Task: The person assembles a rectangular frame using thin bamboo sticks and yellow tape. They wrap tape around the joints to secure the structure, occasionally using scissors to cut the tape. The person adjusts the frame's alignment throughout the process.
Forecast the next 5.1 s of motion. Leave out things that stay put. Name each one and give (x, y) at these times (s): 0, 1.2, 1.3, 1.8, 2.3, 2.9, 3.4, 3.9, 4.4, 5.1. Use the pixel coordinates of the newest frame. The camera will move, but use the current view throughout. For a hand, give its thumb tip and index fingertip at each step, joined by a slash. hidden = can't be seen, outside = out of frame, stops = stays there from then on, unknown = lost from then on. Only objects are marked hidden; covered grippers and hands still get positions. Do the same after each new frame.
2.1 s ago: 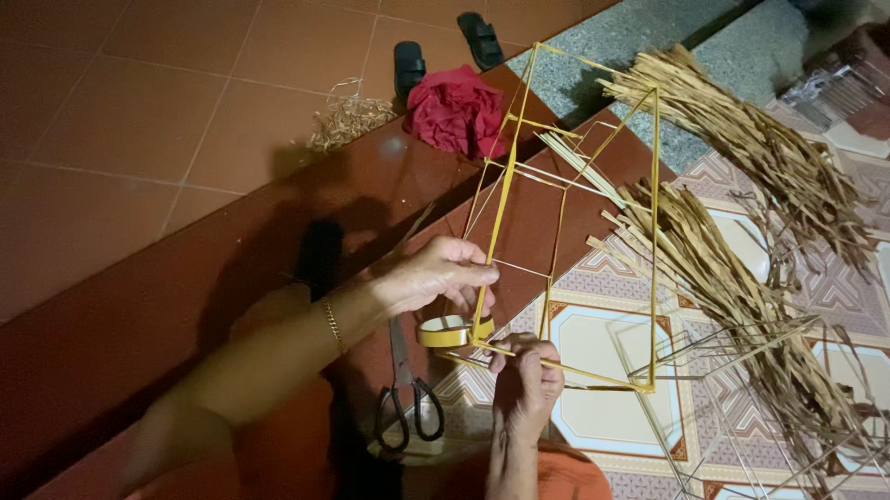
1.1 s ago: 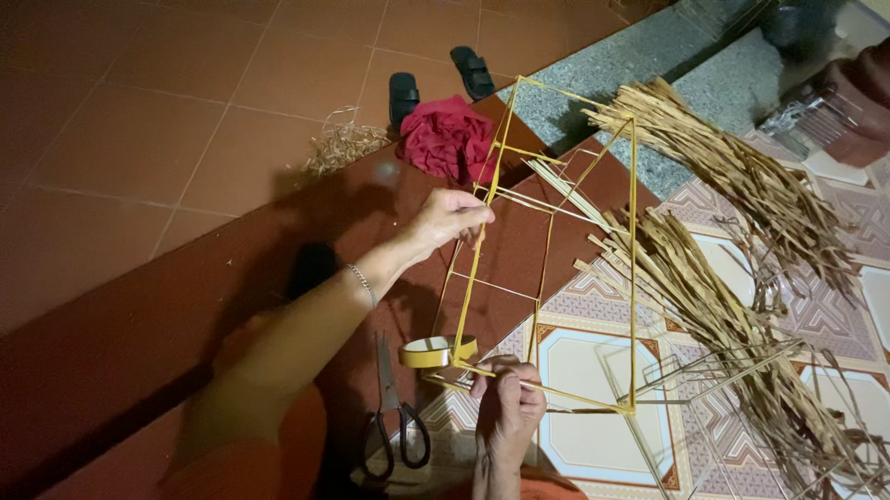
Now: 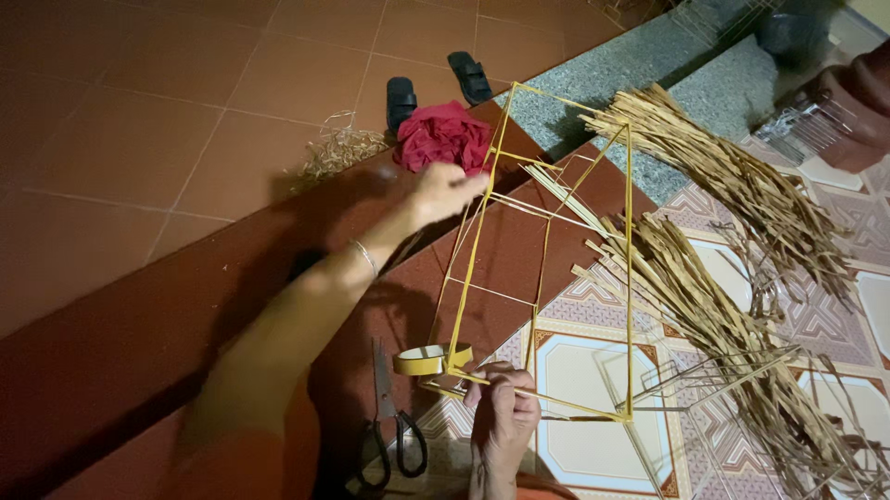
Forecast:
left hand: (481, 181)/(463, 205) (486, 179)/(481, 194) (475, 185)/(469, 197) (483, 179)/(482, 187) (484, 154)/(477, 163) (491, 165)/(489, 186) (458, 240)/(478, 259) (467, 282)/(458, 294) (468, 245)/(484, 250) (454, 307)/(468, 312)

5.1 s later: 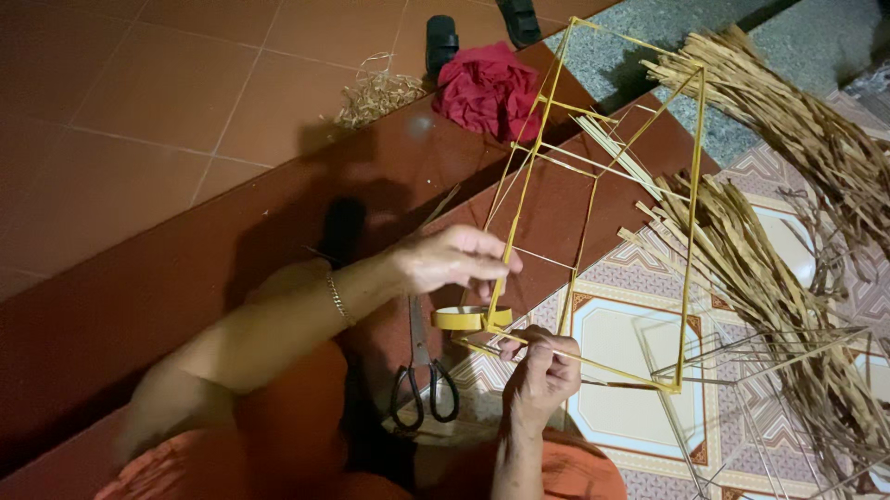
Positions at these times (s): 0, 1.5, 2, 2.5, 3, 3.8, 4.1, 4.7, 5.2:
roll of yellow tape: (459, 318) (445, 309) (450, 305) (461, 307) (456, 303) (450, 310) (453, 315) (453, 321) (435, 325)
black-handled scissors: (421, 362) (429, 362) (421, 365) (452, 412) (486, 433) (495, 412) (499, 397) (483, 385) (472, 378)
left hand: (500, 270)/(513, 275) (470, 315)/(480, 309) (473, 316)/(477, 303) (479, 317)/(478, 306) (473, 315)/(471, 307) (471, 323)/(467, 319) (469, 321)/(468, 317) (469, 325)/(467, 324) (447, 325)/(424, 322)
right hand: (542, 346)/(542, 341) (434, 392)/(441, 382) (424, 407)/(440, 372) (434, 438)/(455, 407) (471, 459)/(494, 423) (487, 442)/(503, 405) (493, 431)/(504, 396) (477, 414)/(480, 376) (467, 399)/(470, 373)

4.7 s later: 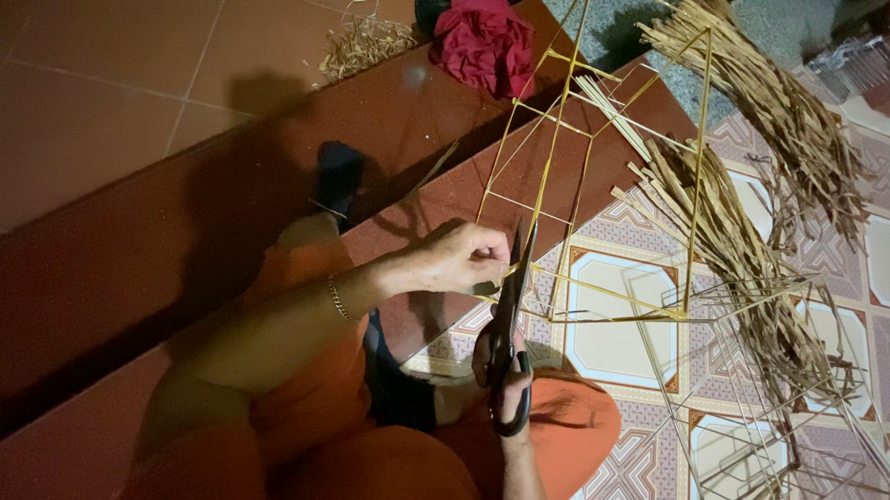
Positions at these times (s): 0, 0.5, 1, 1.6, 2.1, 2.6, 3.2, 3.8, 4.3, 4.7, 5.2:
roll of yellow tape: (484, 269) (462, 274) (497, 300) (508, 306) (510, 308) (505, 309) (503, 296) (501, 337) (507, 347) (513, 335) (529, 310)
black-handled scissors: (508, 326) (489, 324) (411, 348) (403, 349) (428, 341) stops
left hand: (500, 273)/(496, 271) (473, 274)/(451, 271) (506, 303)/(497, 299) (507, 311)/(506, 301) (512, 312)/(510, 308) (495, 319)/(492, 307) (500, 299)/(499, 298) (502, 340)/(512, 337) (510, 356)/(512, 349) (500, 357)/(512, 317) (528, 323)/(532, 317)
right hand: (500, 352)/(498, 322) (484, 343)/(481, 321) (416, 345)/(430, 335) (419, 351)/(423, 346) (560, 297)/(571, 289) (531, 284)/(535, 273) (531, 264)/(548, 245) (514, 361)/(517, 340) (522, 358)/(522, 352) (540, 337)/(538, 336) (553, 303)/(550, 302)

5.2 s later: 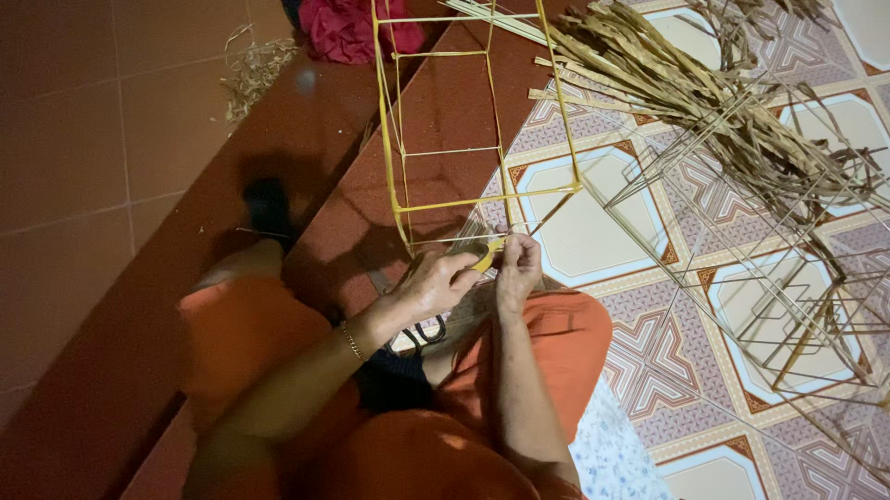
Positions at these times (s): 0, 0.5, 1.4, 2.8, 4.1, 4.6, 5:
bamboo stick frame with yellow tape: (469, 97) (471, 97) (472, 96) (444, 91) (476, 97) (482, 93) (484, 94)
roll of yellow tape: (471, 257) (474, 265) (463, 264) (429, 260) (354, 240) (400, 257) hidden
left hand: (474, 270)/(478, 263) (482, 286)/(484, 270) (477, 288)/(479, 272) (434, 278)/(431, 272) (383, 239)/(379, 238) (433, 259)/(424, 253) (435, 252)/(426, 248)
right hand: (513, 239)/(512, 239) (515, 238)/(512, 238) (513, 235)/(510, 235) (492, 232)/(493, 231) (523, 232)/(518, 236) (530, 233)/(535, 241) (506, 236)/(501, 243)

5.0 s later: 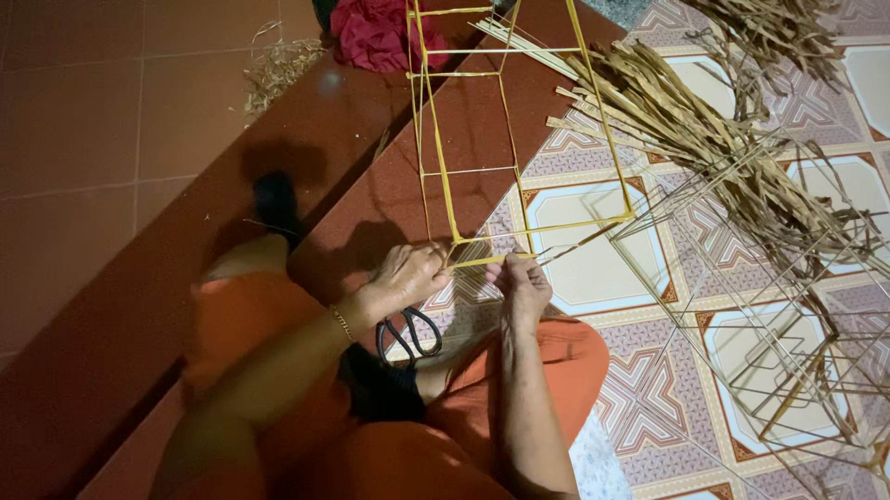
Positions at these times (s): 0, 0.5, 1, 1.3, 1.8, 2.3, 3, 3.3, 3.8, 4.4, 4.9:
right hand: (517, 253)/(511, 260) (481, 256)/(495, 245) (469, 256)/(480, 248) (470, 256)/(481, 245) (506, 252)/(508, 252) (542, 246)/(514, 251) (517, 250)/(512, 236) (506, 251)/(502, 244) (508, 253)/(507, 253) (539, 251)/(528, 242) (531, 247)/(519, 248)

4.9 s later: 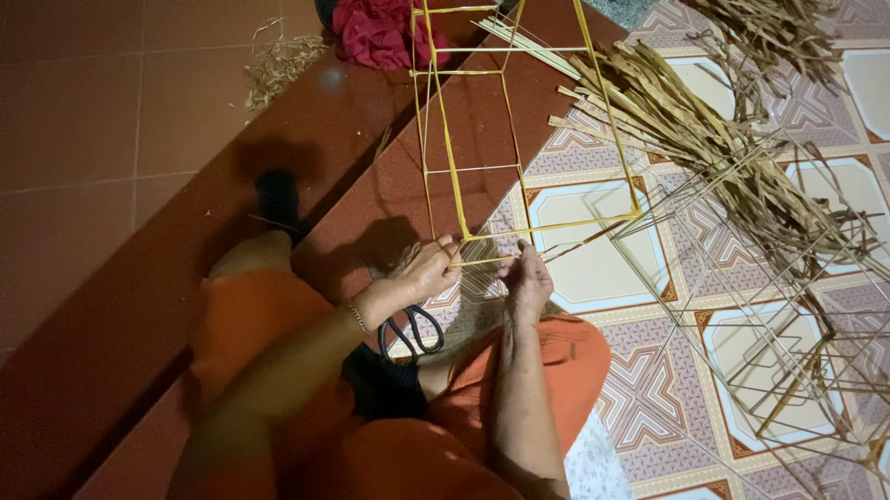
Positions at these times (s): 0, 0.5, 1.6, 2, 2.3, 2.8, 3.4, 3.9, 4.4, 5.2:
bamboo stick frame with yellow tape: (515, 114) (512, 111) (507, 112) (507, 110) (510, 107) (506, 110) (497, 106) stops
roll of yellow tape: hidden (431, 289) (395, 256) (395, 264) (397, 264) (390, 265) hidden hidden hidden hidden
black-handled scissors: (403, 319) (403, 319) (403, 319) (403, 319) (403, 319) (403, 319) (398, 323) (407, 325) (458, 364) (445, 330)
left hand: (453, 256)/(449, 258) (456, 271)/(451, 272) (426, 270)/(426, 267) (436, 261)/(434, 246) (441, 262)/(437, 254) (433, 258)/(435, 258) (442, 260)/(443, 250) (445, 266)/(441, 253) (432, 257)/(433, 260) (438, 260)/(437, 261)
right hand: (530, 248)/(518, 249) (533, 248)/(517, 249) (470, 256)/(464, 268) (471, 257)/(460, 268) (462, 260)/(458, 270) (461, 265)/(454, 281) (409, 349)/(415, 316) (412, 330)/(427, 300) (456, 382)/(463, 362) (464, 335)/(448, 362)

